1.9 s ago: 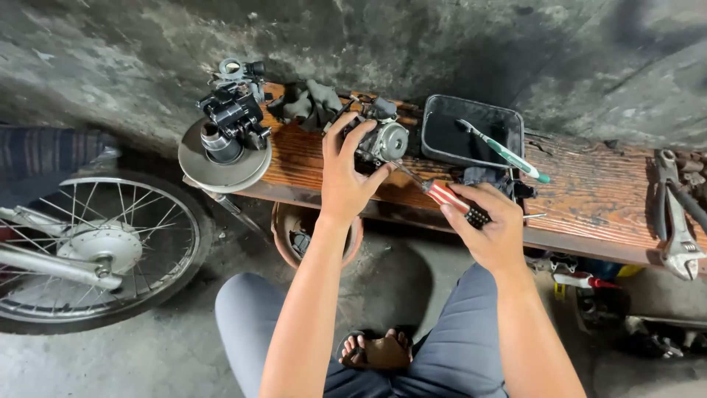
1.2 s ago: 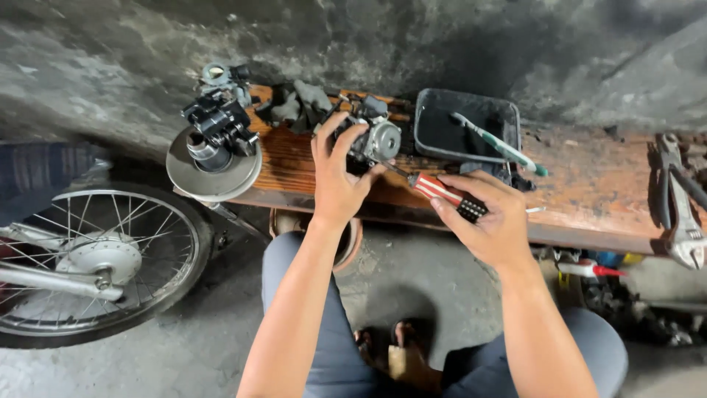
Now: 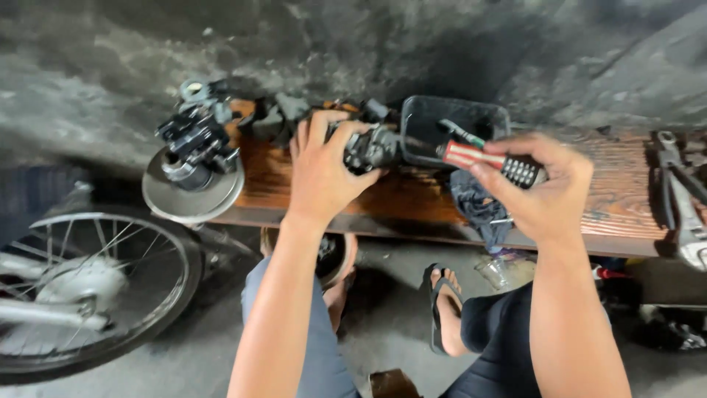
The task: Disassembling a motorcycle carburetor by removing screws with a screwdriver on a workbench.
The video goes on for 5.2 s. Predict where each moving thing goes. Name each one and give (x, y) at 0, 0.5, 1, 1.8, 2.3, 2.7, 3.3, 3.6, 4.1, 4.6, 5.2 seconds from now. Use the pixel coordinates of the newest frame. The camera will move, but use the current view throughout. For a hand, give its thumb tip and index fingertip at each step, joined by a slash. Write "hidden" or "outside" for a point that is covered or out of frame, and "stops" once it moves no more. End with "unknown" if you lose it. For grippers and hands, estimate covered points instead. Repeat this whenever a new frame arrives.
screwdriver with stars-and-stripes handle: (473, 158) (451, 173) (450, 169) (448, 165) (449, 156) (448, 163) (443, 165) (446, 155) stops
left hand: (378, 174)/(366, 133) (391, 158)/(379, 128) (385, 158)/(377, 135) (386, 156)/(377, 136) (382, 156)/(377, 136) stops
right hand: (478, 163)/(490, 149) (455, 179)/(466, 165) (455, 175)/(466, 161) (462, 163)/(464, 158) (452, 164)/(472, 142) (466, 150)/(463, 154) (455, 184)/(481, 163) (468, 162)/(490, 126) (494, 138)/(475, 125) (476, 154)/(481, 125) (494, 139)/(489, 113)

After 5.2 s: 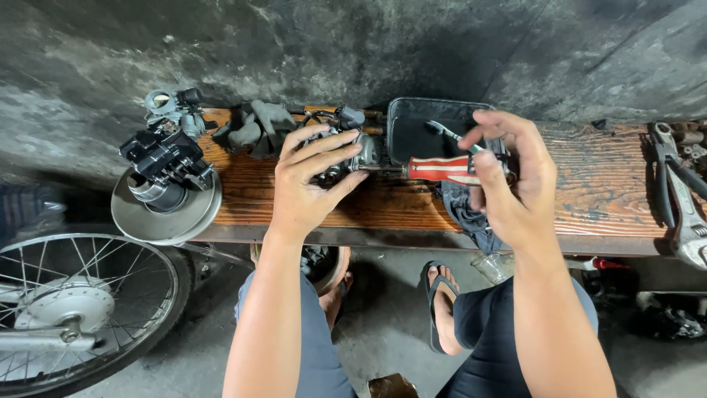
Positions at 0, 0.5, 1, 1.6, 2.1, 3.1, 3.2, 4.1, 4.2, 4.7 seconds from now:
left hand: (364, 169)/(358, 147) (365, 168)/(359, 147) (364, 169)/(359, 148) (365, 169)/(359, 148) (363, 168)/(357, 153) (359, 171)/(361, 164) stops
right hand: (484, 152)/(478, 120) (462, 161)/(478, 124) (442, 178)/(473, 126) (461, 177)/(479, 121) (466, 156)/(477, 112) (461, 185)/(486, 132) (462, 181)/(484, 128) (469, 183)/(485, 136) (464, 181)/(480, 136) (485, 168)/(481, 130)

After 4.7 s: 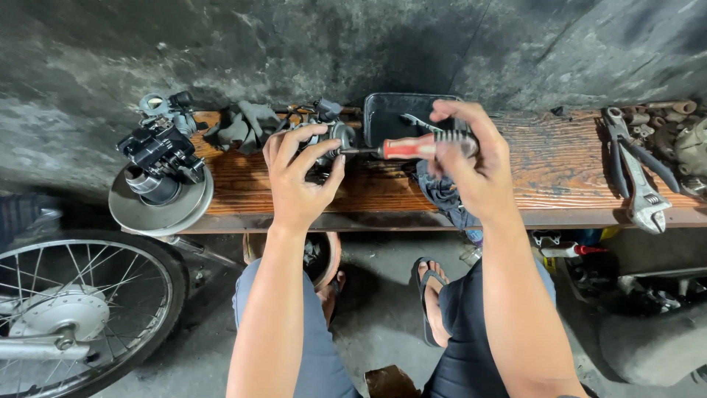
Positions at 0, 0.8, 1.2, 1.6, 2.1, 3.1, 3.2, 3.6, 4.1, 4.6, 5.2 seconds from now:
screwdriver with stars-and-stripes handle: (409, 148) (409, 146) (409, 146) (408, 148) (408, 148) (407, 148) (407, 148) (407, 150) (437, 151) (452, 146) (427, 139)
left hand: (339, 153)/(339, 146) (339, 152)/(341, 145) (338, 152)/(340, 146) (339, 152)/(341, 145) (339, 150)/(340, 150) (337, 153)/(338, 146) (338, 153)/(338, 145) (336, 153)/(340, 146) (360, 159)/(362, 162) (366, 159)/(369, 160) (350, 163)/(339, 128)
right hand: (444, 139)/(439, 107) (432, 147)/(440, 106) (450, 132)/(441, 109) (432, 145)/(442, 105) (433, 155)/(446, 108) (423, 158)/(453, 100) (436, 141)/(445, 101) (448, 132)/(446, 105) (470, 137)/(467, 114) (485, 133)/(481, 120) (460, 132)/(453, 129)

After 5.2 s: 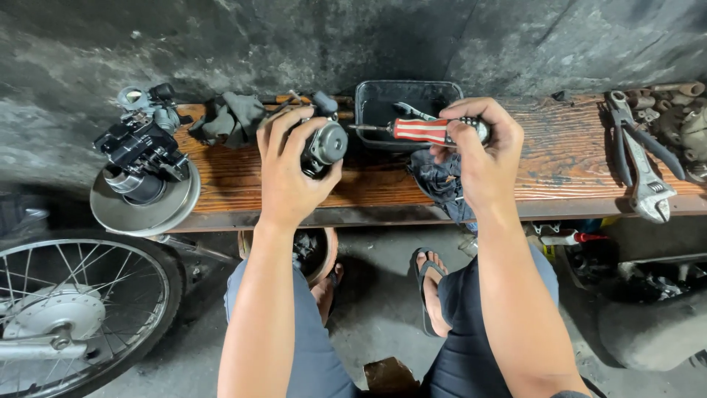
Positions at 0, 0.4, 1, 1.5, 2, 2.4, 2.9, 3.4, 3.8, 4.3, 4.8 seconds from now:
screwdriver with stars-and-stripes handle: (419, 130) (412, 139) (406, 142) (393, 155) (396, 157) (400, 145) (400, 146) (401, 150) (399, 163) (402, 153) (400, 142)
left hand: (339, 157)/(326, 120) (339, 154)/(316, 124) (336, 153)/(309, 125) (334, 153)/(306, 125) (341, 155)/(320, 124) (342, 154)/(326, 123) stops
right hand: (454, 122)/(446, 118) (444, 132)/(436, 128) (440, 135)/(432, 133) (402, 165)/(408, 152) (404, 169)/(403, 151) (419, 141)/(423, 120) (417, 151)/(421, 123) (426, 144)/(436, 112) (426, 139)/(444, 115) (448, 129)/(444, 112) (434, 135)/(426, 122)

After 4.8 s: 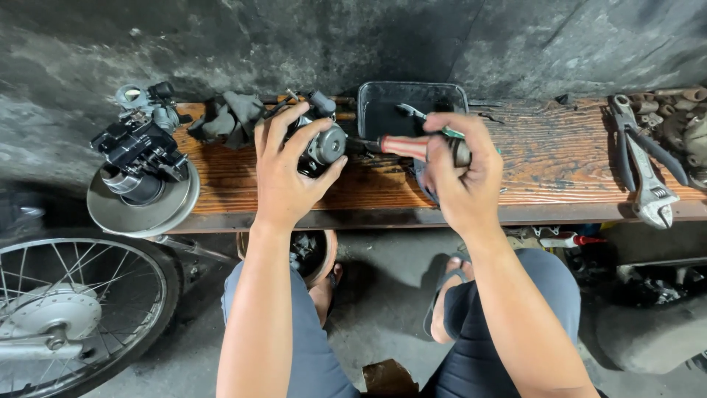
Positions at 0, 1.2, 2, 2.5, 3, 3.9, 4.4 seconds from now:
right hand: (439, 140)/(431, 126) (422, 153)/(450, 118) (427, 153)/(445, 122) (421, 160)/(448, 120) (424, 155)/(436, 130) (418, 166)/(429, 135) (441, 158)/(448, 133)

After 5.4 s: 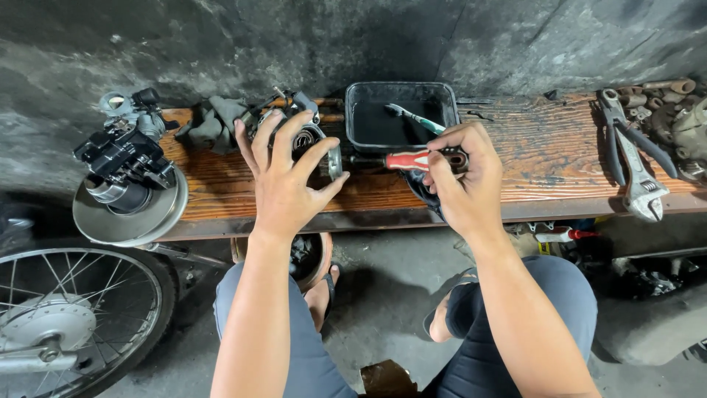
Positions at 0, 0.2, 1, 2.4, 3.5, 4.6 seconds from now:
screwdriver with stars-and-stripes handle: (409, 160) (405, 162) (409, 164) (408, 172) hidden (396, 169)
round metal carburetor cap: (334, 161) (337, 163) (341, 160) (348, 159) (373, 112) (357, 115)
long coil spring: (307, 144) (308, 143) hidden (303, 141) (333, 132) (324, 97)
left hand: (343, 167)/(336, 143) (343, 171)/(339, 146) (344, 166)/(339, 142) (370, 169)/(353, 135) (338, 154)/(302, 114) (334, 142)/(295, 102)
right hand: (439, 150)/(431, 149) (437, 151)/(430, 148) (437, 152)/(431, 149) (427, 177)/(420, 168) (370, 129)/(386, 94) (371, 113)/(364, 99)

